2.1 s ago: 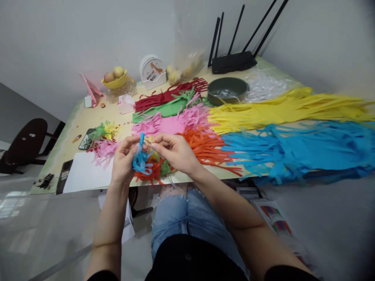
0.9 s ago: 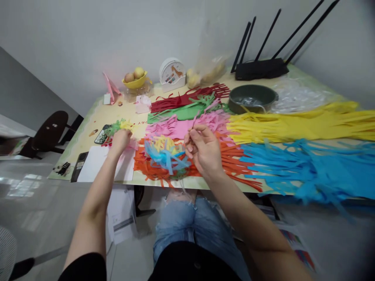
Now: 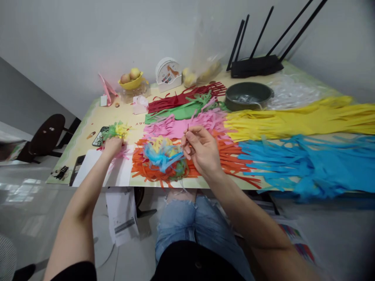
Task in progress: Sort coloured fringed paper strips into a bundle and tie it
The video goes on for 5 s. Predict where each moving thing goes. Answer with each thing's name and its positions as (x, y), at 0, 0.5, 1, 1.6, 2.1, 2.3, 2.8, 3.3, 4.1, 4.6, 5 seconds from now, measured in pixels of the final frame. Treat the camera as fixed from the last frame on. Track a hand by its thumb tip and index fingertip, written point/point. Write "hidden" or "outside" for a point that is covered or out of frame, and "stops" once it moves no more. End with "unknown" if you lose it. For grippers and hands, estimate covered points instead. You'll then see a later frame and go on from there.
dark red fringed paper tassel: hidden (107, 127) (116, 138) (158, 155) (154, 149) (154, 148) (158, 159) (158, 162) (159, 169) stops
pink fringed paper tassel: (123, 153) (123, 153) (123, 153) (123, 153) (123, 153) (123, 153) (123, 153) (123, 153) (123, 153) (128, 147) (126, 142)
white ribbon with needle: (186, 139) (184, 139) (179, 139) (167, 141) (167, 140) (168, 140) (168, 139) (167, 142) (191, 135) (178, 136) (164, 142)
left hand: (124, 144)/(123, 146) (95, 118)/(92, 120) (116, 123)/(110, 122) (160, 142)/(157, 136) (159, 142)/(158, 137) (159, 142)/(159, 137) (158, 142)/(156, 141) (162, 147)/(161, 146) (150, 140)/(150, 143) (131, 134)/(128, 134) (124, 132)/(122, 129)
right hand: (185, 134)/(188, 133) (184, 134)/(186, 134) (178, 136)/(178, 136) (167, 143)/(166, 144) (168, 142)/(168, 144) (168, 142)/(168, 144) (170, 142)/(170, 144) (168, 144)/(168, 147) (191, 126)/(193, 130) (177, 137)/(180, 135) (165, 143)/(166, 143)

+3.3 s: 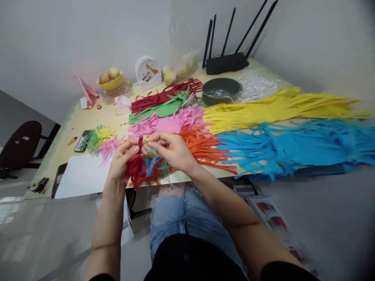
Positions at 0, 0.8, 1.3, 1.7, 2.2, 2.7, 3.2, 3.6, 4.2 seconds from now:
pink fringed paper tassel: (108, 149) (108, 149) (111, 151) (102, 147) (125, 157) (131, 153) (131, 154) (133, 155) (143, 153)
white ribbon with needle: (146, 143) (168, 134) (157, 135) (144, 142) (138, 144) (141, 144) (142, 143) (143, 144) (150, 141)
left hand: (141, 148)/(141, 147) (133, 142)/(133, 145) (115, 137)/(112, 138) (104, 137)/(102, 133) (133, 144)/(129, 141) (134, 144)/(130, 141) (136, 145)/(132, 142) (137, 147)/(137, 146) (153, 156)/(152, 157)
right hand: (147, 145)/(149, 148) (166, 125)/(170, 129) (154, 136)/(159, 134) (144, 144)/(146, 144) (140, 147)/(142, 149) (142, 147)/(144, 147) (141, 146)/(145, 147) (139, 146)/(145, 146) (153, 142)/(156, 140)

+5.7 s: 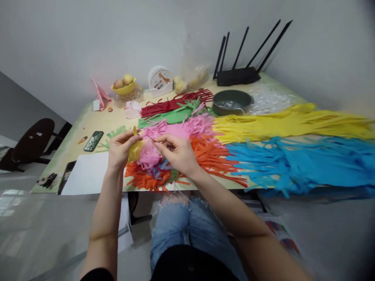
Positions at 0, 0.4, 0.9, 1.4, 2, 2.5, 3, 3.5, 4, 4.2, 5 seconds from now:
yellow fringed paper tassel: (135, 148) (144, 157) (143, 159) (142, 161) (142, 162) (142, 163) (149, 147) (146, 152) (144, 159) (146, 160) (149, 161)
white ribbon with needle: (153, 141) (155, 143) (155, 145) (156, 145) (156, 149) (157, 149) (160, 152) (160, 148) stops
left hand: (140, 136)/(137, 134) (151, 143)/(146, 140) (151, 144)/(144, 143) (151, 147)/(148, 144) (151, 148)/(148, 147) (149, 150)/(149, 150) (146, 153)/(154, 151) (147, 149)/(149, 148) (150, 146)/(148, 144) (152, 148)/(148, 146) (153, 148)/(151, 147)
right hand: (156, 144)/(154, 145) (155, 146)/(153, 147) (155, 148)/(153, 150) (158, 150)/(156, 153) (160, 153)/(158, 156) (161, 153)/(160, 156) (163, 157)/(163, 161) (162, 152)/(161, 155) stops

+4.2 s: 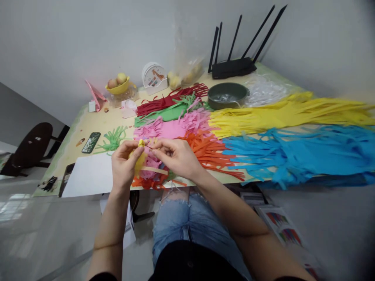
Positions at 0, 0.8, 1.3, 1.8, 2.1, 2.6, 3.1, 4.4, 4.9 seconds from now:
green fringed paper tassel: (112, 140) (112, 140) (112, 140) (112, 140) (112, 140) (112, 140) (112, 140) (117, 147) (126, 157)
white ribbon with needle: (151, 148) (153, 147) (150, 150) (151, 150) (154, 148) (156, 150) (154, 150) (155, 139) (138, 143)
left hand: (144, 148)/(141, 146) (145, 148)/(144, 147) (146, 149)/(141, 147) (146, 149)/(141, 148) (151, 150)/(144, 150) (150, 149)/(147, 148) (148, 147)/(144, 147) (116, 136)/(120, 136) (130, 144)/(129, 141)
right hand: (152, 151)/(151, 155) (154, 150)/(153, 154) (153, 153)/(150, 156) (155, 152)/(153, 156) (152, 152)/(151, 148) (154, 155)/(144, 141) (153, 152)/(141, 139) (151, 137)/(156, 137) (136, 145)/(139, 146)

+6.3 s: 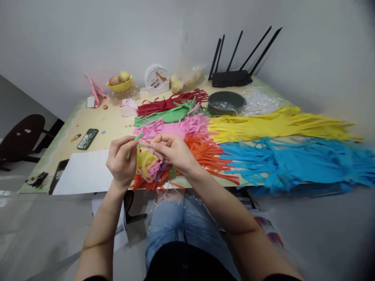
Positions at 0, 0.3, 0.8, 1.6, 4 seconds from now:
pink fringed paper tassel: (155, 167) (155, 167) (155, 167) (155, 167) (152, 130)
yellow fringed paper tassel: (145, 160) (145, 160) (145, 160) (145, 160) (159, 127)
green fringed paper tassel: (132, 147) (130, 149) (135, 151) (134, 147) (160, 118)
orange and multicoloured paper tassel bundle: (152, 180) (152, 180) (152, 180) (152, 180) (139, 148)
white ribbon with needle: (148, 143) (149, 143) (150, 142) (153, 140) (202, 77)
left hand: (135, 145)/(139, 142) (137, 143)/(139, 143) (137, 141)/(135, 138) (142, 141)/(139, 141) (105, 145)/(101, 148)
right hand: (148, 143)/(154, 148) (147, 144)/(154, 148) (148, 143)/(154, 147) (153, 141)/(150, 135) unknown

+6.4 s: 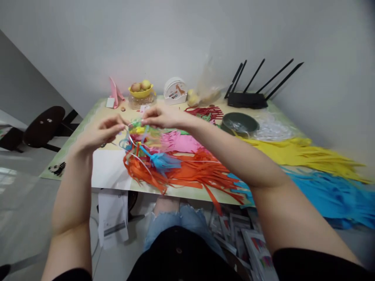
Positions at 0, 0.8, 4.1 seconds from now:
blue fringed paper tassel: (159, 160) (130, 157) (68, 198)
dark red fringed paper tassel: (141, 153) (120, 154) (81, 215)
pink fringed paper tassel: (146, 142) (149, 151) (88, 198)
yellow fringed paper tassel: (146, 134) (162, 146) (95, 181)
green fringed paper tassel: (149, 130) (172, 139) (113, 176)
orange and multicoloured paper tassel bundle: (142, 166) (142, 156) (54, 207)
white ribbon with needle: (134, 137) (162, 123) (172, 89)
left hand: (124, 128)/(115, 131) (104, 135)/(101, 140) (95, 151)/(98, 161)
right hand: (143, 123)/(146, 126) (161, 123)/(166, 127) (177, 59)/(177, 67)

